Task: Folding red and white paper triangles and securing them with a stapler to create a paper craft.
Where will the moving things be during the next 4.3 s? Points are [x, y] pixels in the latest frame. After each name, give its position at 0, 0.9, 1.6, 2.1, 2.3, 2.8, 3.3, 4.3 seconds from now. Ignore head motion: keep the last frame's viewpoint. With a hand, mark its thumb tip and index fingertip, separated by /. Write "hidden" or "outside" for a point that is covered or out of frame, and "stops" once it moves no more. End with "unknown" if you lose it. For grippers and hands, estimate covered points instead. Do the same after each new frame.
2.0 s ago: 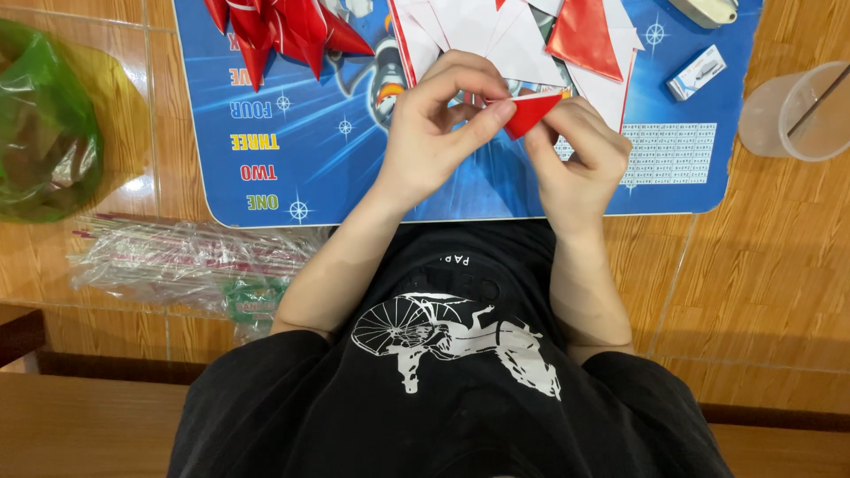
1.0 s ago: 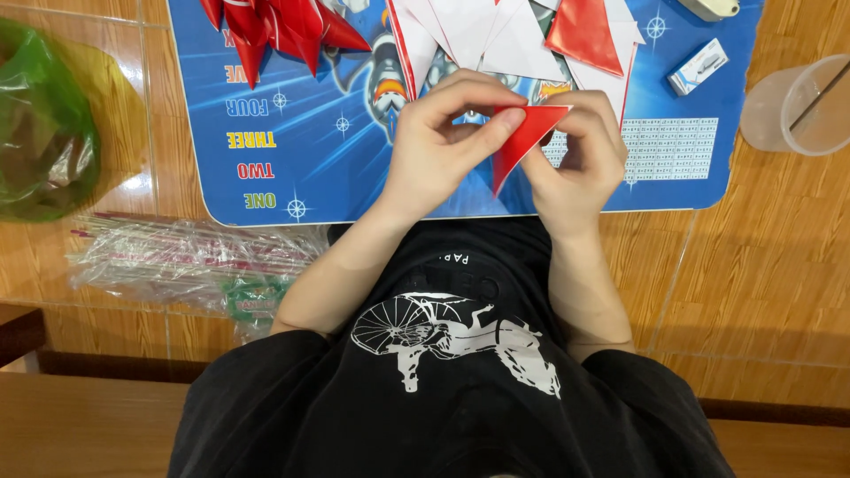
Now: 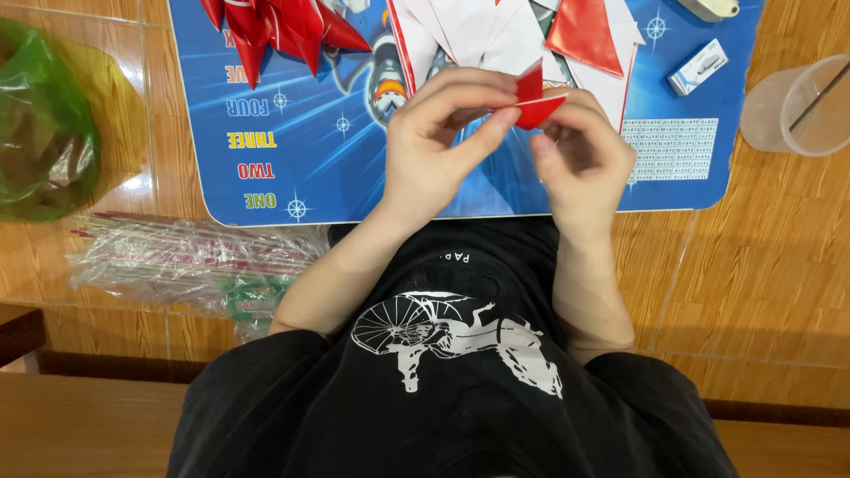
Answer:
red folded paper cone: [537, 104] [575, 94] [574, 104] [574, 103] [573, 107] [584, 115] [582, 123] [563, 118]
left hand: [508, 120]/[510, 106] [525, 139]/[534, 106] [529, 141]/[534, 106] [530, 144]/[535, 110] [528, 143]/[534, 113] [529, 145]/[535, 122] [526, 145]/[534, 123] [512, 131]/[521, 114]
right hand: [526, 134]/[539, 107] [553, 128]/[546, 113] [558, 131]/[543, 116] [560, 130]/[543, 117] [557, 132]/[547, 120] [557, 131]/[544, 119] [557, 134]/[544, 124] [598, 110]/[573, 116]

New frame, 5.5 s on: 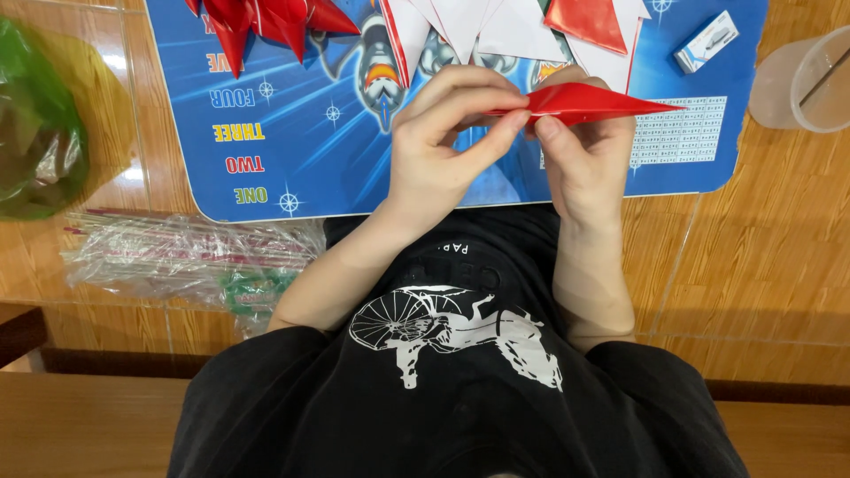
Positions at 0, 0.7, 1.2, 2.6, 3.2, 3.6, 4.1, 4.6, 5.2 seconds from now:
red folded paper cone: [582, 104] [542, 78] [528, 69] [589, 78] [577, 113] [574, 83] [523, 39] [561, 44] [516, 86]
cream stapler: hidden hidden hidden [574, 120] [565, 132] [569, 128] outside outside outside
left hand: [517, 120]/[521, 98] [484, 93]/[485, 73] [464, 83]/[466, 65] [512, 118]/[516, 76] [521, 152]/[520, 98] [515, 121]/[515, 58] [476, 76]/[483, 58] [519, 97]/[521, 56] [508, 95]/[518, 60]
right hand: [543, 119]/[546, 102] [668, 14]/outside unknown

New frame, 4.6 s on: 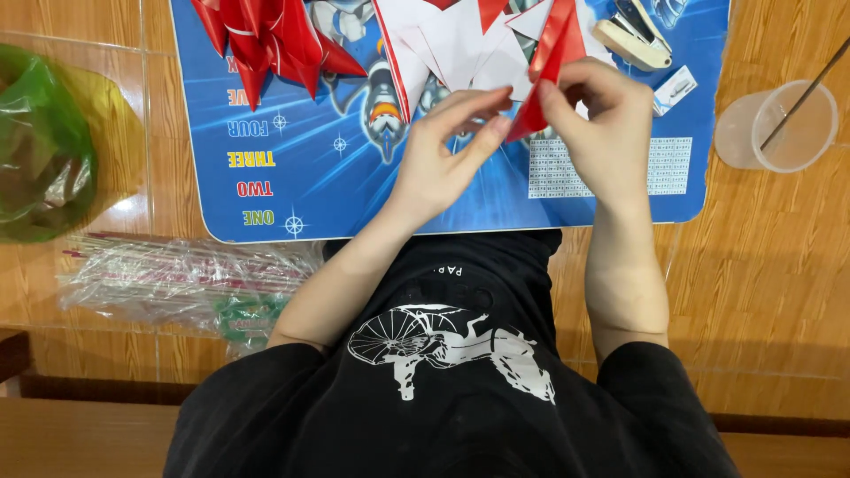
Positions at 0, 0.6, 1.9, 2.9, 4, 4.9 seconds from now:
red folded paper cone: [541, 82] [502, 117] [504, 118] [483, 117] [475, 78] [522, 185]
left hand: [505, 126]/[506, 92] [496, 125]/[503, 95] [503, 135]/[504, 129] [458, 75]/[470, 62] [503, 113]/[482, 113] [494, 163]/[511, 145]
right hand: [537, 93]/[540, 80] [510, 109]/[516, 111] [559, 70]/[542, 78] [488, 163]/[499, 155] [498, 133]/[507, 115] [526, 131]/[521, 106]

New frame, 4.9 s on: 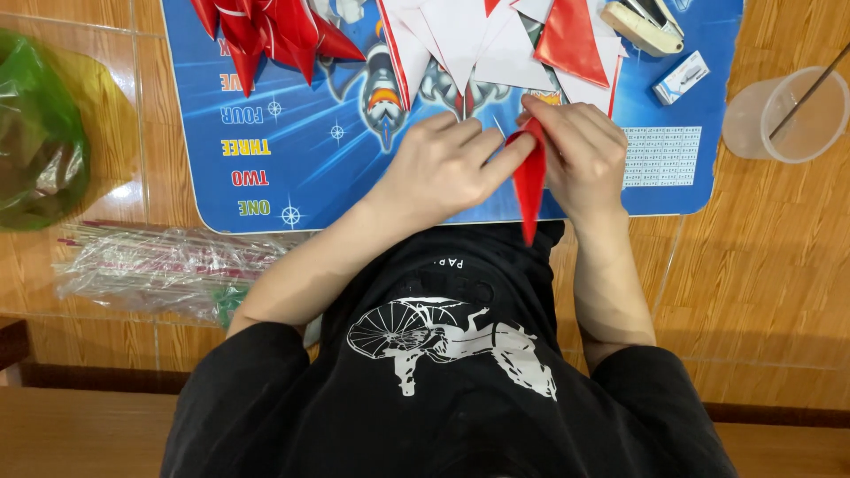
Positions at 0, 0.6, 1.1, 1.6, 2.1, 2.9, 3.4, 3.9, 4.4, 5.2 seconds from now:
red folded paper cone: [529, 179] [535, 170] [573, 153] [398, 56] outside outside hidden hidden hidden hidden
red paper triangle: [571, 42] [571, 42] [571, 42] [571, 42] [571, 42] [571, 42] [571, 42] [563, 19] [571, 13] [598, 19]
left hand: [501, 156]/[519, 138] [500, 157]/[522, 129] [500, 198]/[514, 162] [397, 94]/[371, 60] [327, 18]/[270, 12] [318, 5]/[283, 21] [406, 68]/[395, 66] [445, 102]/[441, 91] [489, 100]/[489, 80] [498, 39]/outside
right hand: [533, 123]/[530, 97] [537, 117]/[534, 89] [534, 108]/[548, 79] [488, 169]/[490, 131] [489, 166]/[485, 141] [483, 164]/[479, 147] [511, 102]/[513, 89] [552, 38]/outside [603, 25]/[607, 16] [650, 9]/outside

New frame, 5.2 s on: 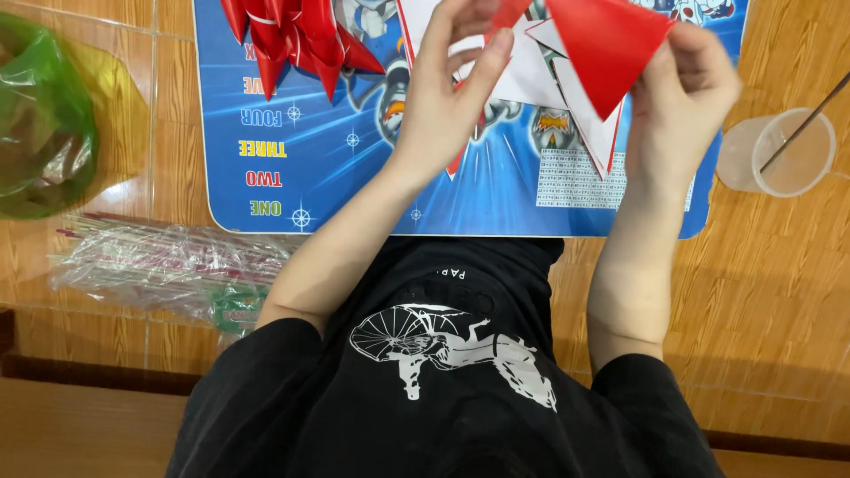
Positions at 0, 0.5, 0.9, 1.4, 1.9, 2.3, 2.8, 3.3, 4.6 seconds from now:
red paper triangle: [608, 46] [460, 114] [480, 62] [480, 62] [480, 62] [480, 62] [480, 62] [480, 62] hidden
red paper triangle: [509, 13] [475, 32] [509, 109] [471, 156] [481, 171] [482, 166] [486, 161] [494, 152] [498, 163]
left hand: [516, 58]/[504, 4] [439, 16]/[449, 4] [488, 120]/[495, 96] [471, 226]/[481, 183] [454, 221]/[447, 177] [454, 207]/[452, 176] [467, 176]/[462, 163] [464, 174]/[460, 164] [463, 175]/[455, 167]
right hand: [655, 41]/[652, 32] [486, 152]/[489, 120] [543, 111]/[553, 84] [480, 212]/[482, 190] [486, 230]/[483, 204] [491, 205]/[491, 191] [506, 167]/[508, 161] [507, 187]/[511, 163] [508, 201]/[506, 173]

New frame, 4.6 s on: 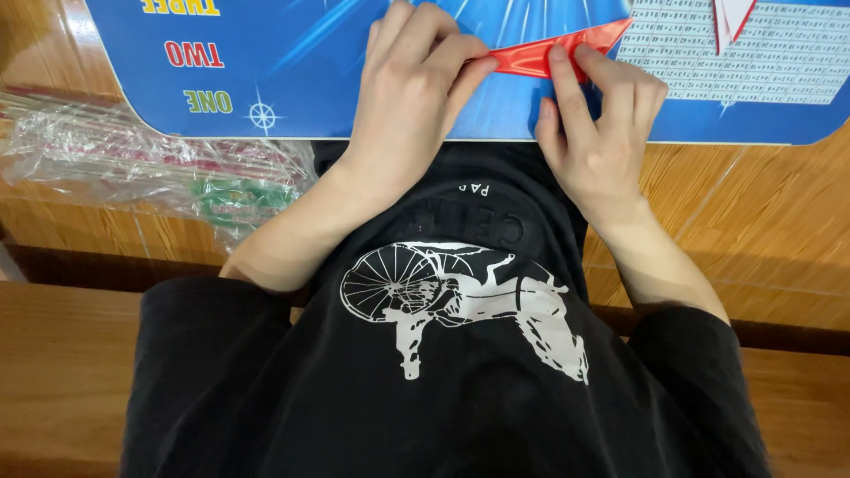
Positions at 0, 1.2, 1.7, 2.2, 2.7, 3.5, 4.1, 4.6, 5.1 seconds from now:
left hand: [491, 66]/[480, 53] [485, 62]/[472, 56] [486, 64]/[467, 60] [453, 64]/[437, 59] [437, 61]/[416, 43] [487, 131]/[502, 67] [500, 147]/[498, 65] [495, 139]/[487, 57] [457, 114]/[464, 58]
right hand: [554, 102]/[559, 58] [534, 115]/[557, 58] [535, 120]/[526, 60] [530, 126]/[521, 62] [533, 131]/[525, 65] [527, 124]/[532, 60] [532, 137]/[540, 77] [534, 136]/[559, 80] [544, 136]/[567, 78]

